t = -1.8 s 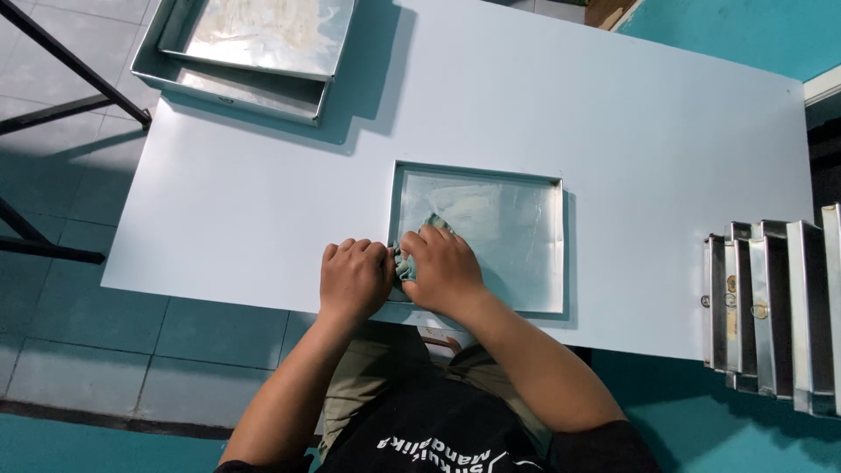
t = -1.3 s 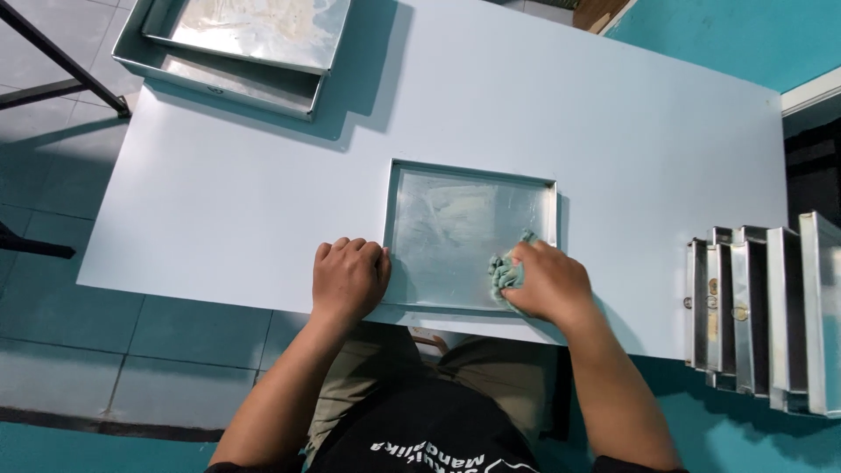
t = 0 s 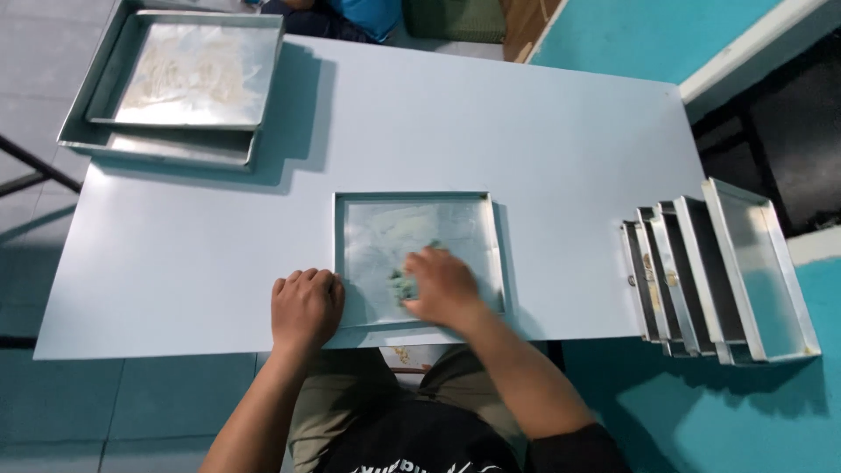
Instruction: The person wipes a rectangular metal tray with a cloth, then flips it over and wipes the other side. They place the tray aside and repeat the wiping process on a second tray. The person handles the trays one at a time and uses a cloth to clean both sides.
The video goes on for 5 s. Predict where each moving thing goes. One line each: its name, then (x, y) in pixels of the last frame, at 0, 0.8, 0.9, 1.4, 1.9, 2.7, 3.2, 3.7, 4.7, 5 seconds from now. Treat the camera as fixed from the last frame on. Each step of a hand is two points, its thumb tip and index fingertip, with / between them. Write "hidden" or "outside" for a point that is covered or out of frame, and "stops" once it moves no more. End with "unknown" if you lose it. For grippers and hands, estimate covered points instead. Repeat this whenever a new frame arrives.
green cloth: (415, 275) (521, 257) (527, 254) (493, 262) (487, 213) (493, 223) (490, 225) (497, 296) (505, 301) (506, 240)
left hand: (335, 279)/(332, 297) (348, 272)/(329, 275) (377, 288)/(359, 278) (443, 331)/(428, 323) (440, 328)/(425, 325) (441, 328)/(422, 323) (445, 324)/(423, 318) (446, 324)/(424, 315) (441, 322)/(423, 317) (438, 325)/(424, 320)
right hand: (408, 305)/(411, 276) (520, 275)/(548, 275) (507, 285)/(523, 264) (481, 308)/(474, 280) (477, 244)/(472, 225) (465, 232)/(479, 222) (463, 230)/(456, 204) (472, 306)/(462, 299) (472, 307)/(477, 302) (476, 244)/(480, 253)

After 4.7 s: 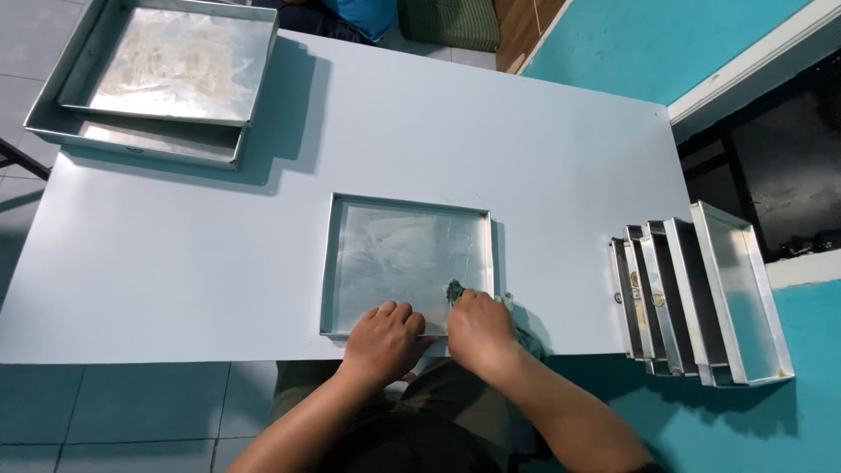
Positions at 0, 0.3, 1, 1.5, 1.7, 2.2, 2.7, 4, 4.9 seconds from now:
green cloth: (494, 318) (498, 256) (497, 323) (501, 259) (493, 302) (495, 255) (488, 304) (479, 268) (483, 282)
right hand: (461, 323)/(466, 318) (467, 259)/(470, 267) (468, 317)/(475, 316) (468, 252)/(469, 247) (461, 311)/(460, 299) (462, 247)/(461, 247) (451, 319)/(447, 303) (446, 266)/(442, 263) (438, 292)/(440, 278)

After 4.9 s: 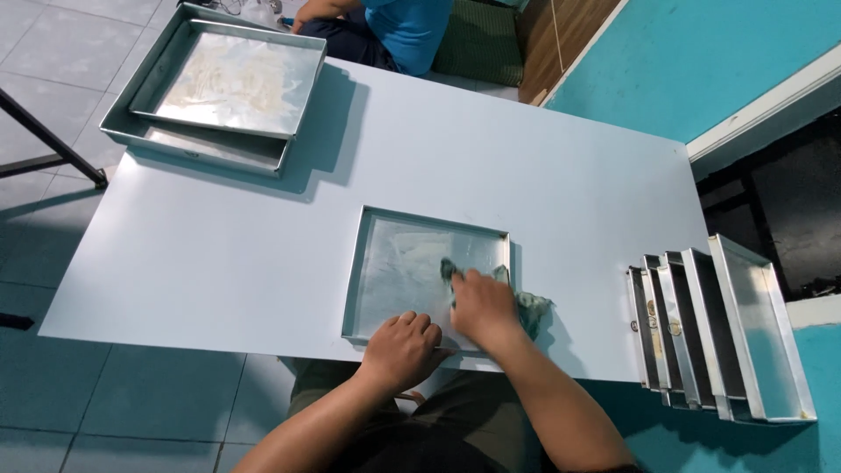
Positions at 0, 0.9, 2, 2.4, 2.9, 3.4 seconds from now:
green cloth: (501, 297) (485, 305) (488, 292) (497, 278) (499, 269) (507, 302)
right hand: (456, 304)/(458, 291) (458, 330)/(446, 304) (456, 317)/(443, 306) (461, 277)/(452, 265) (461, 264)/(454, 252) (471, 288)/(468, 283)

